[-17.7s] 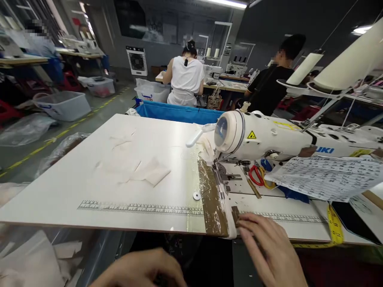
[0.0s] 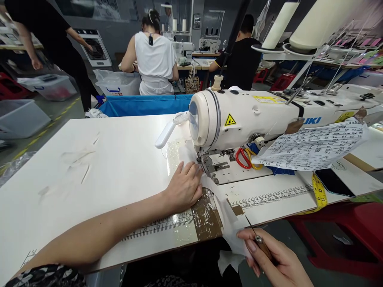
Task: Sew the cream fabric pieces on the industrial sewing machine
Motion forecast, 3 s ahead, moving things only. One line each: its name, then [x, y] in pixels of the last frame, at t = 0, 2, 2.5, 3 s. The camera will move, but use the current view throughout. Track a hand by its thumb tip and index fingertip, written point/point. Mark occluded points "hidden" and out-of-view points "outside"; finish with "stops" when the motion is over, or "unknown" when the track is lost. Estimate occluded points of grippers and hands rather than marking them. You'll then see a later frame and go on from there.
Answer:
cream fabric piece: [220, 206] [210, 192] [206, 184] [200, 191]
wooden-handled awl: [259, 241] hidden hidden [216, 222]
left hand: [202, 185]/[203, 171] [203, 188]/[201, 176] [201, 172]/[199, 170] [197, 168]/[196, 169]

